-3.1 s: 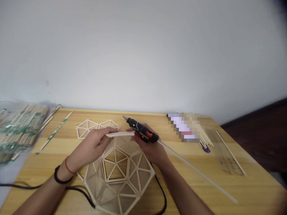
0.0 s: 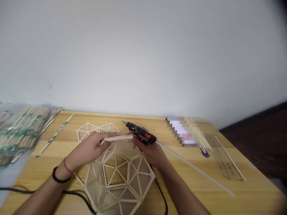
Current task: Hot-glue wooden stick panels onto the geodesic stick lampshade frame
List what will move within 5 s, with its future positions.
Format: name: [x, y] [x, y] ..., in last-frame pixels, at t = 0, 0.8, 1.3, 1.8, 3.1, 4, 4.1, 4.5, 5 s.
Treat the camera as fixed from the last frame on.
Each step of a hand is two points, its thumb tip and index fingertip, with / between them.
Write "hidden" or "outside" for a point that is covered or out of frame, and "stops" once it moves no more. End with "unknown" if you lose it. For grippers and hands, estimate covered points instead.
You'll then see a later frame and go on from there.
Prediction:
black hot glue gun: [141, 133] [146, 127] [148, 127] [148, 126] [146, 130] stops
geodesic stick lampshade frame: [119, 179] [110, 161] [114, 141] [120, 153] [122, 176] stops
paper-covered pentagonal stick panel: [119, 140] [108, 123] [99, 117] [106, 122] [120, 139] stops
left hand: [112, 141]/[121, 135] [110, 136]/[115, 139] [104, 129]/[107, 130] [106, 132]/[110, 136] [114, 139]/[121, 135] stops
right hand: [132, 138]/[130, 135] [137, 130]/[137, 139] [139, 129]/[135, 133] [141, 129]/[136, 130] [133, 135]/[136, 135] stops

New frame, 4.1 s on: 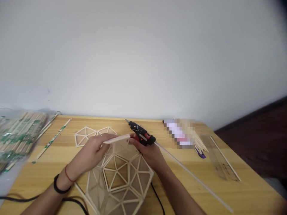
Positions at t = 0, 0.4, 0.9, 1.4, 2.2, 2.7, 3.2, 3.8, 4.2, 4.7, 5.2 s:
black hot glue gun: [142, 133] [142, 133] [142, 133] [142, 134] [142, 133] [147, 134] [142, 141] [142, 144] [144, 146] [140, 149] [141, 148]
geodesic stick lampshade frame: [119, 180] [119, 180] [120, 181] [119, 182] [119, 180] [115, 190] stops
paper-covered pentagonal stick panel: [117, 141] [117, 141] [117, 142] [117, 142] [118, 142] [122, 149] [102, 126] [101, 128] [110, 137] [116, 145] [116, 145]
left hand: [111, 141]/[121, 137] [112, 141]/[121, 137] [112, 142]/[121, 138] [112, 143]/[121, 138] [113, 143]/[120, 138] [116, 147]/[122, 151] [103, 132]/[99, 118] [101, 135]/[92, 111] [111, 144]/[113, 148] [116, 154]/[104, 164] [117, 154]/[106, 164]
right hand: [130, 138]/[132, 138] [130, 138]/[133, 138] [130, 138]/[133, 138] [131, 138]/[134, 138] [130, 139]/[133, 139] [135, 136]/[134, 141] [131, 145]/[129, 144] [132, 151]/[135, 153] [135, 156]/[141, 155] [132, 159]/[135, 158] [132, 157]/[134, 156]

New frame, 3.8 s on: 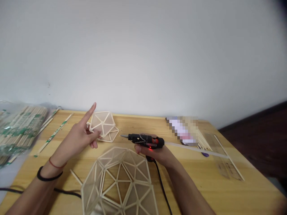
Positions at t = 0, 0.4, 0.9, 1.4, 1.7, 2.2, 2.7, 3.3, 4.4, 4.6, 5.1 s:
paper-covered pentagonal stick panel: [102, 124] [111, 133] [117, 141] stops
left hand: [102, 131]/[93, 106] [113, 140]/[115, 144] [118, 150]/[106, 159] [119, 150]/[107, 159] [118, 150]/[108, 159] [118, 150]/[107, 159] [118, 150]/[107, 160] [118, 150]/[107, 159] [118, 149]/[107, 159] [117, 148]/[105, 158] [117, 148]/[104, 157]
right hand: [135, 147]/[137, 149] [138, 152]/[143, 152] [135, 156]/[137, 155] [135, 153]/[136, 153] [135, 154]/[137, 153] [136, 154]/[138, 153] [138, 154]/[142, 153] [140, 154]/[145, 153] [143, 155]/[151, 153] [142, 154]/[144, 152] [141, 154]/[140, 151]

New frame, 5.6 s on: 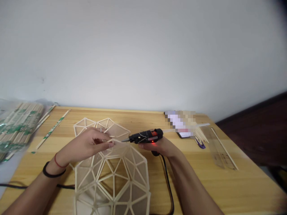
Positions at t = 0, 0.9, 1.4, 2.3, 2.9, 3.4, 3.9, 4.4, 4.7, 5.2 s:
black hot glue gun: [146, 137] [145, 137] [146, 138] [146, 136] [146, 138] [145, 142] [151, 132] [152, 131] [151, 131] [147, 125]
geodesic stick lampshade frame: [112, 183] [111, 182] [110, 182] [110, 180] [109, 183] [105, 187] [111, 179] [117, 169] [111, 174] [123, 163]
paper-covered pentagonal stick panel: [117, 134] [116, 135] [115, 134] [115, 133] [114, 134] [115, 140] [113, 132] [111, 126] [112, 129] [110, 120]
left hand: [114, 144]/[101, 152] [114, 143]/[100, 152] [113, 143]/[99, 151] [113, 142]/[99, 150] [113, 143]/[98, 151] [113, 148]/[100, 157] [112, 140]/[101, 151] [112, 137]/[110, 142] [111, 140]/[107, 147] [115, 139]/[115, 131]
right hand: [138, 148]/[142, 146] [140, 148]/[146, 146] [141, 148]/[146, 147] [138, 148]/[142, 144] [140, 150]/[139, 145] [142, 154]/[139, 151] [142, 139]/[140, 137] [141, 136]/[139, 134] [141, 138]/[141, 137] [132, 132]/[137, 130]

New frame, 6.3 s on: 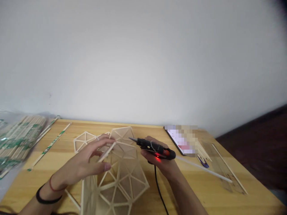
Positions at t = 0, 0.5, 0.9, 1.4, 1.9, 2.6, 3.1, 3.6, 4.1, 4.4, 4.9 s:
black hot glue gun: [155, 148] [152, 159] [157, 159] [149, 161] [152, 162] [151, 141] [157, 149] [162, 149] [160, 150] [151, 149] [147, 146]
geodesic stick lampshade frame: [115, 181] [116, 164] [116, 166] [117, 168] [117, 172] [125, 190] [126, 192] [126, 192] [126, 193] [126, 194] [126, 197]
paper-covered pentagonal stick panel: [122, 136] [121, 129] [121, 129] [123, 132] [122, 131] [128, 140] [131, 140] [127, 146] [129, 152] [130, 153] [127, 150]
left hand: [109, 164]/[116, 143] [113, 166]/[117, 136] [116, 165]/[119, 135] [117, 168]/[120, 137] [118, 165]/[119, 137] [118, 163]/[126, 149] [115, 150]/[117, 140] [115, 147]/[120, 143] [116, 152]/[123, 147] [116, 152]/[123, 147] [114, 150]/[122, 151]
right hand: [141, 150]/[146, 153] [136, 153]/[146, 165] [140, 152]/[149, 164] [133, 158]/[140, 163] [137, 156]/[146, 165] [136, 145]/[143, 146] [140, 144]/[144, 142] [140, 147]/[143, 147] [141, 149]/[144, 148] [138, 150]/[138, 148] [136, 148]/[135, 147]

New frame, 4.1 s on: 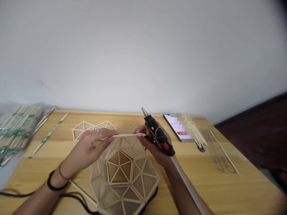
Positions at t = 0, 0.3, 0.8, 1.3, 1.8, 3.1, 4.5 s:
black hot glue gun: [158, 135] [149, 135] [145, 132] [144, 131] [151, 128] [149, 129] [146, 130]
paper-covered pentagonal stick panel: [126, 138] [127, 139] [125, 136] [125, 136] [128, 123] [126, 124] [125, 123]
left hand: [113, 138]/[120, 134] [113, 138]/[121, 134] [111, 137]/[119, 138] [110, 137]/[119, 136] [111, 141]/[109, 142] [112, 140]/[108, 146] [113, 136]/[112, 140]
right hand: [139, 135]/[142, 133] [136, 136]/[136, 134] [133, 134]/[133, 133] [131, 135]/[133, 133] [136, 129]/[144, 130] [135, 131]/[141, 130] [134, 132]/[139, 131]

